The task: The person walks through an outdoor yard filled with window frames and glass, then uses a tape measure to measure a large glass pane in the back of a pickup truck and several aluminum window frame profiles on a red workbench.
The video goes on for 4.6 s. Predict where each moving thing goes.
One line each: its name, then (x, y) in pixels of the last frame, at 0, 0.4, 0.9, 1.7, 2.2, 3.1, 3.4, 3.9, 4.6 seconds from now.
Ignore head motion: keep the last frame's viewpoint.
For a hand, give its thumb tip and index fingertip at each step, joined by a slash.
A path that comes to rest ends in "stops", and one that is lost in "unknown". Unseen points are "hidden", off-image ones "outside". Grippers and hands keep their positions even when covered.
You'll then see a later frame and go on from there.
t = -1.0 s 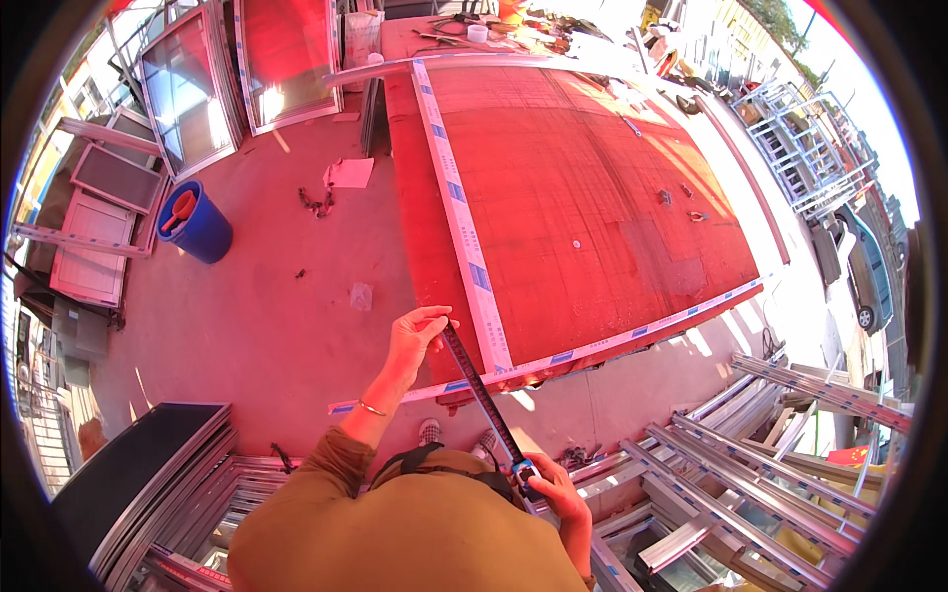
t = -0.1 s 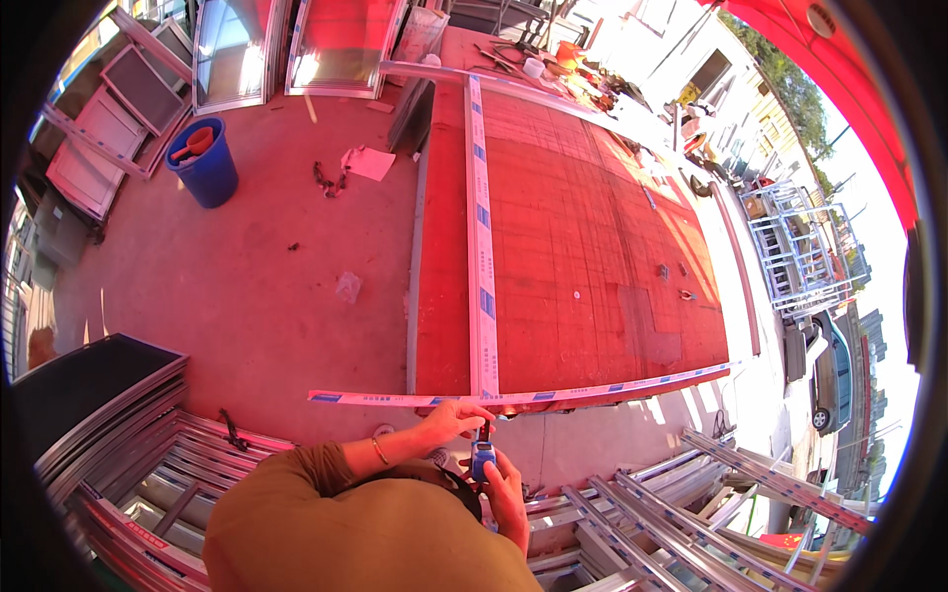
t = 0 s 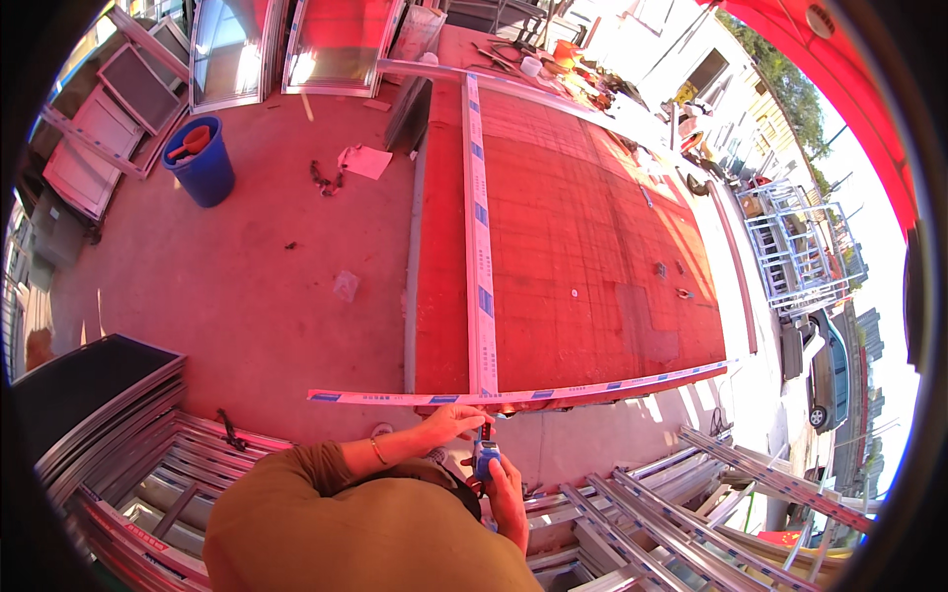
blue tape measure: (484, 459) (487, 460) (503, 459) (560, 441) (553, 370) (527, 290) (527, 290) (527, 290) hidden
left hand: (483, 419)/(493, 423) (481, 430)/(490, 438) (495, 475)/(510, 446) (557, 432)/(560, 440) (553, 354)/(554, 366) (575, 339)/(569, 342) (629, 408)/(625, 412) (659, 461)/(653, 463) (671, 406)/(664, 402)
right hand: (491, 461)/(480, 452) (499, 461)/(479, 456) (502, 463)/(495, 465) (555, 491)/(542, 489) (593, 482)/(585, 482) (629, 467)/(622, 467) (650, 466)/(646, 467) (656, 472)/(645, 469) (661, 515)/(652, 517)

